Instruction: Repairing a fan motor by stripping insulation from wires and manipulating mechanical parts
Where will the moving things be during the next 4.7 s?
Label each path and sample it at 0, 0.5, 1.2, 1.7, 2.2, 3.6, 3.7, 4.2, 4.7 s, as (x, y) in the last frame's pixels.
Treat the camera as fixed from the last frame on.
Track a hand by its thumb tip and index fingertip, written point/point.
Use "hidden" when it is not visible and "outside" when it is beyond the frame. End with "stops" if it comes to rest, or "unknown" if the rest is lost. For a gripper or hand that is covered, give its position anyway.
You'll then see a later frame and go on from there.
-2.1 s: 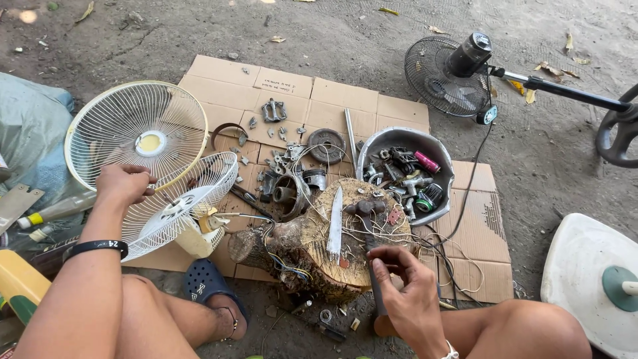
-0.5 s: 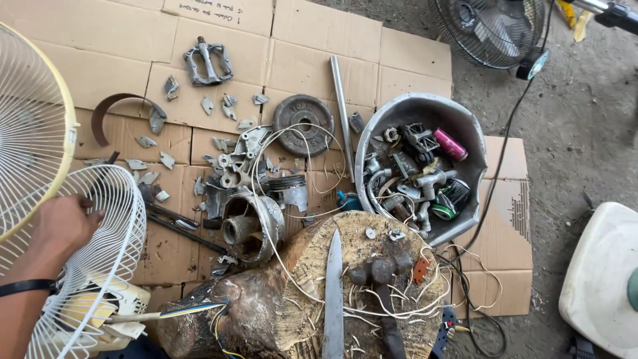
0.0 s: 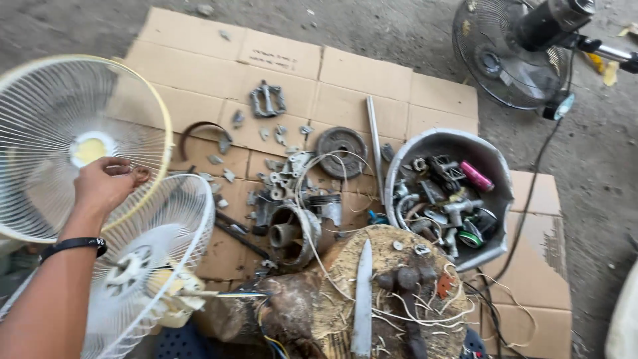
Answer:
large kitchen knife: (362, 311) (362, 311) (362, 311) (362, 311) (362, 311) (362, 311) (350, 318) (352, 295) (441, 342)
hammer with metal pipe handle: (410, 314) (410, 314) (410, 314) (394, 329) (384, 346) outside outside outside hidden
long white insulated wire: (317, 257) (317, 257) (317, 257) (317, 257) (317, 257) (317, 257) (317, 257) (317, 257) (326, 330)
left hand: (144, 181)/(127, 170) (127, 192)/(123, 192) outside outside outside outside outside outside outside
right hand: (419, 331)/(416, 335) outside outside outside outside/(404, 346) unknown

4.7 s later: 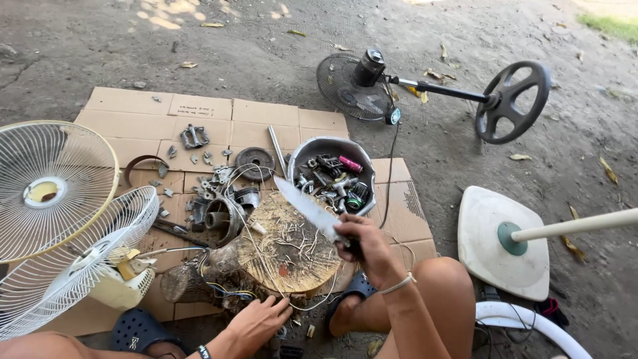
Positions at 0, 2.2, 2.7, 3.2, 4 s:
large kitchen knife: (317, 213) (298, 233) (456, 137) (560, 207) (366, 170)
long white insulated wire: (262, 261) (243, 258) (231, 158) (254, 264) (260, 283)
right hand: (337, 224)/(333, 223) (279, 238)/(280, 247) (462, 135)/(472, 127) (526, 205)/(512, 211) (342, 196)/(329, 208)

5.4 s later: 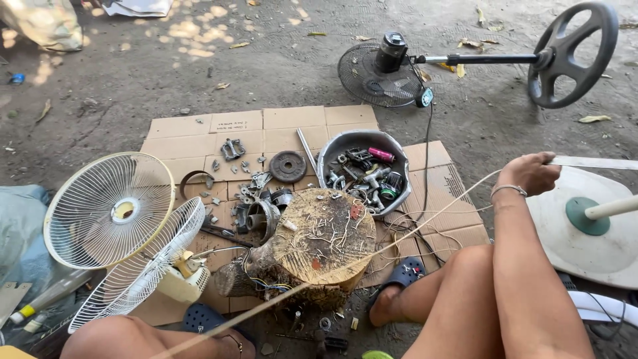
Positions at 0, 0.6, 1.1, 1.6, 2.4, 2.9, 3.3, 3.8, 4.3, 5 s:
large kitchen knife: (583, 163) (448, 164) (356, 185) (307, 222) (310, 228) (312, 241) (301, 269) (292, 294) (313, 271) (312, 267)
long white insulated wire: (344, 267) (336, 283) (324, 305) (322, 302) (314, 323) (330, 335) (308, 348) (307, 336) (328, 332) (294, 345)
right hand: (558, 156)/(547, 160) (451, 171)/(441, 180) (368, 201)/(358, 183) (319, 239)/(314, 239) (325, 249)/(326, 239) (314, 246)/(327, 260) (305, 284)/(309, 286) (300, 307)/(307, 297) (318, 284)/(325, 276) (316, 281)/(326, 276)

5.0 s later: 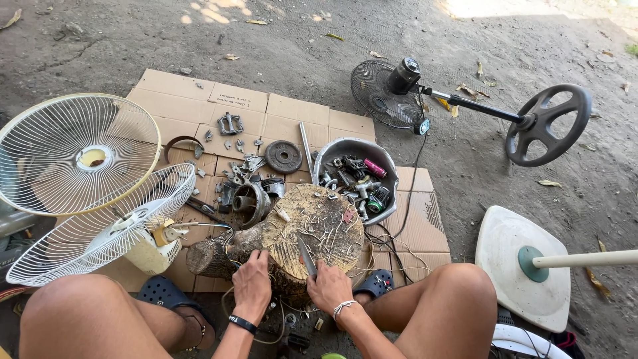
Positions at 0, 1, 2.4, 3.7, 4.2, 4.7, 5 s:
large kitchen knife: (308, 261) (295, 260) (295, 259) (306, 254) (331, 235) (300, 262) (306, 256)
long white insulated wire: (279, 334) (274, 333) (298, 337) (307, 279) (306, 270) (295, 331) (290, 331)
left hand: (264, 254)/(267, 262) (272, 265)/(267, 272) (295, 281)/(305, 294) (308, 288)/(317, 304) (289, 282)/(297, 306) (277, 280)/(282, 276) (274, 275)/(278, 264)
right hand: (310, 276)/(319, 273) (304, 274)/(307, 275) (312, 280)/(314, 269) (322, 277)/(319, 266) (333, 257)/(341, 248) (306, 274)/(312, 281) (309, 273)/(316, 264)

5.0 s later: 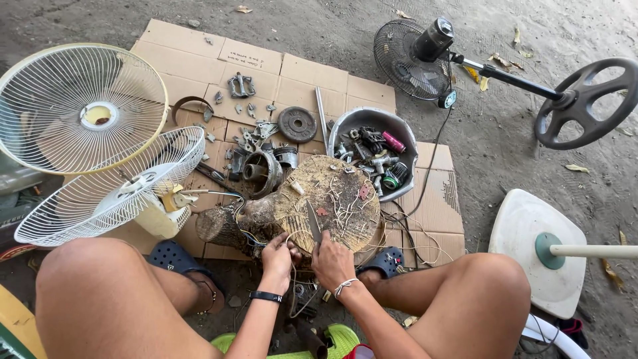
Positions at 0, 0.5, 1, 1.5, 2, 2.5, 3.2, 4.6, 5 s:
large kitchen knife: (316, 228) (302, 238) (303, 242) (302, 243) (302, 246) (353, 199) (308, 236) stops
long white insulated wire: (297, 299) (301, 295) (303, 299) (309, 289) (316, 291) (325, 241) (308, 288) (316, 310) (311, 305)
left hand: (283, 245)/(287, 234) (294, 249)/(296, 244) (301, 252)/(309, 272) (303, 254)/(314, 263) (303, 258)/(315, 262) (316, 257)/(320, 272) (295, 251)/(307, 253) (306, 257)/(319, 266) (299, 258)/(309, 264)
right hand: (318, 245)/(325, 237) (314, 256)/(316, 239) (317, 260)/(317, 245) (316, 257)/(317, 247) (317, 261)/(317, 248) (359, 218)/(360, 219) (319, 260)/(321, 244) (329, 264)/(324, 248) (317, 254)/(323, 244)

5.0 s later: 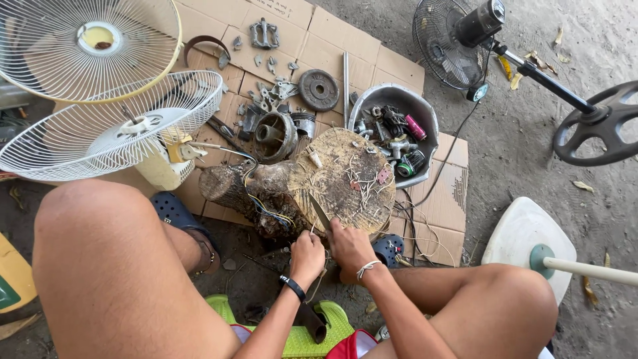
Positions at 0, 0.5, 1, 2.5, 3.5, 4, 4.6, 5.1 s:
large kitchen knife: (323, 218) (323, 226) (323, 226) (328, 219) (439, 225) stops
long white insulated wire: (318, 283) (318, 278) (328, 289) (320, 263) (381, 222) (387, 222) (395, 235) (391, 245)
left hand: (313, 235)/(319, 242) (314, 231)/(323, 238) (321, 232)/(328, 245) (369, 267)/(365, 283) (360, 230)/(354, 256) (366, 232)/(363, 260) (392, 242)/(403, 227) (389, 248)/(395, 250)
right hand: (328, 233)/(335, 223) (329, 240)/(333, 227) (342, 247)/(335, 228) (338, 228)/(341, 224) (416, 241)/(403, 221) (412, 235)/(403, 217) (399, 246)/(391, 232) (397, 248)/(393, 237)

